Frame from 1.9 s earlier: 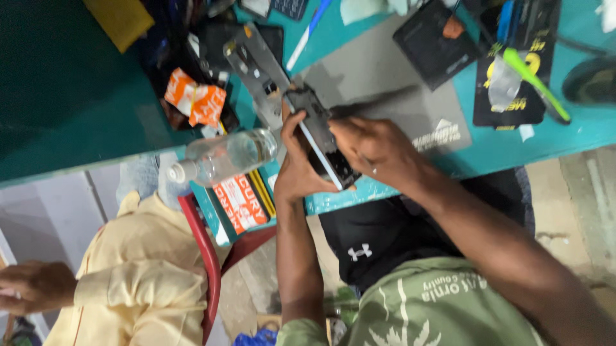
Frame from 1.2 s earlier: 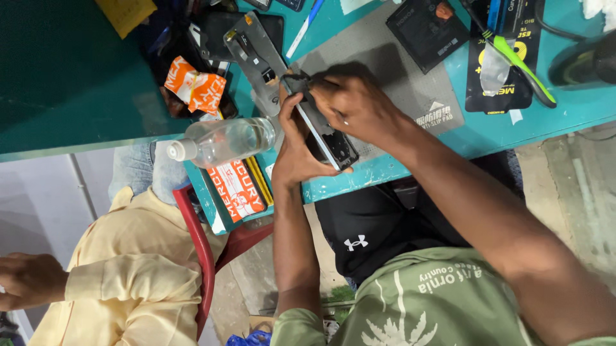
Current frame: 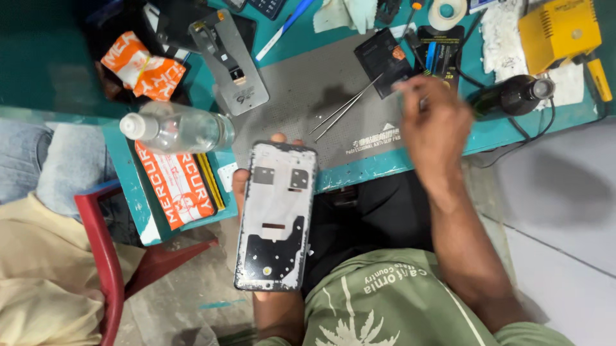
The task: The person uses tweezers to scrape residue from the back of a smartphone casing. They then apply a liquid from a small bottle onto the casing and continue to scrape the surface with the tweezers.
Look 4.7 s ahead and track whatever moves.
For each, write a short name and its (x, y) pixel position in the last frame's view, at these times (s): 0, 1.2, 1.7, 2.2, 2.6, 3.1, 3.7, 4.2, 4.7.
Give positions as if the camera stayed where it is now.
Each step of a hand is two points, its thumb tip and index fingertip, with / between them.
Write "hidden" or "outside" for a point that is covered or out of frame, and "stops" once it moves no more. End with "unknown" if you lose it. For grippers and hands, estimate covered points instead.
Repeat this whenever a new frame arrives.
smartphone casing: (275, 216) (304, 214) (317, 212) (302, 215) (312, 224) (304, 224) (304, 241) stops
green toothbrush with black head: (424, 101) (411, 245) (384, 228) (409, 217) (383, 203) (397, 145) (403, 163) (394, 158) (392, 159)
left hand: (242, 169)/(277, 137) (318, 287)/(273, 202) (331, 288)/(294, 206) (322, 289)/(268, 191) (322, 301)/(281, 206) (311, 299)/(273, 199) (303, 318)/(272, 223) (298, 321)/(275, 225) (300, 319)/(271, 221)
right hand: (401, 89)/(409, 85) (379, 240)/(375, 212) (354, 203)/(352, 176) (375, 203)/(370, 183) (354, 187)/(348, 161) (368, 149)/(364, 125) (366, 166)/(373, 150) (366, 152)/(366, 141) (362, 157)/(361, 142)

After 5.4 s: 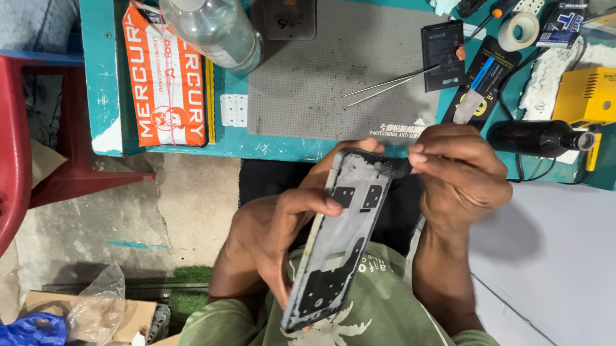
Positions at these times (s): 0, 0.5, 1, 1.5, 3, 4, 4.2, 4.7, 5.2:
smartphone casing: (339, 237) (324, 209) (328, 204) (334, 203) (342, 178) (331, 207) (334, 211) (351, 220) (351, 221)
green toothbrush with black head: (416, 165) (400, 207) (402, 184) (411, 162) (410, 219) (451, 239) (450, 239) (449, 233) (442, 231)
left hand: (294, 323)/(329, 198) (280, 280)/(316, 170) (283, 282)/(328, 164) (295, 286)/(333, 162) (356, 246)/(309, 142) (257, 199)/(245, 114) (256, 207)/(240, 121) (294, 227)/(254, 147) (299, 241)/(261, 138)
right hand: (405, 155)/(418, 158) (390, 222)/(386, 221) (390, 176)/(395, 184) (402, 157)/(408, 166) (410, 221)/(415, 198) (435, 245)/(420, 226) (436, 244)/(420, 225) (435, 239)/(418, 225) (428, 234)/(416, 221)

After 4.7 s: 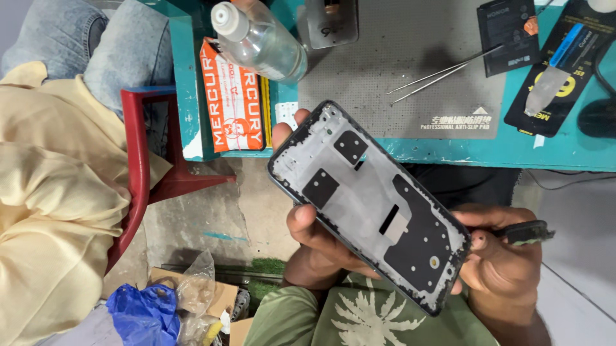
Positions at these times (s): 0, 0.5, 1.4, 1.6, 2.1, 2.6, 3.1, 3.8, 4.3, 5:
smartphone casing: (370, 205) (373, 208) (384, 232) (381, 237) (381, 241) (351, 185) (346, 163) (319, 222) (319, 175) (338, 140)
metal tweezers: (443, 74) (443, 74) (443, 74) (443, 74) (443, 74) (443, 74) (443, 74) (443, 74) (443, 74) (442, 104)
green toothbrush with black head: (501, 234) (496, 232) (503, 275) (495, 289) (489, 299) (483, 272) (477, 244) (435, 205) (539, 87) (535, 54)
left hand: (312, 206)/(286, 140) (317, 219)/(297, 133) (331, 239)/(328, 150) (326, 234)/(333, 143) (341, 226)/(342, 149) (376, 236)/(300, 161) (295, 211)/(317, 118) (228, 264)/(269, 139) (250, 204)/(272, 120) (370, 173)/(322, 140)
right hand: (483, 239)/(462, 223) (479, 235)/(464, 220) (474, 283)/(468, 263) (463, 294)/(458, 268) (460, 300)/(455, 280) (448, 269)/(445, 245) (440, 239)/(451, 227) (419, 197)/(417, 185) (543, 47)/(563, 32) (439, 114)/(445, 97)

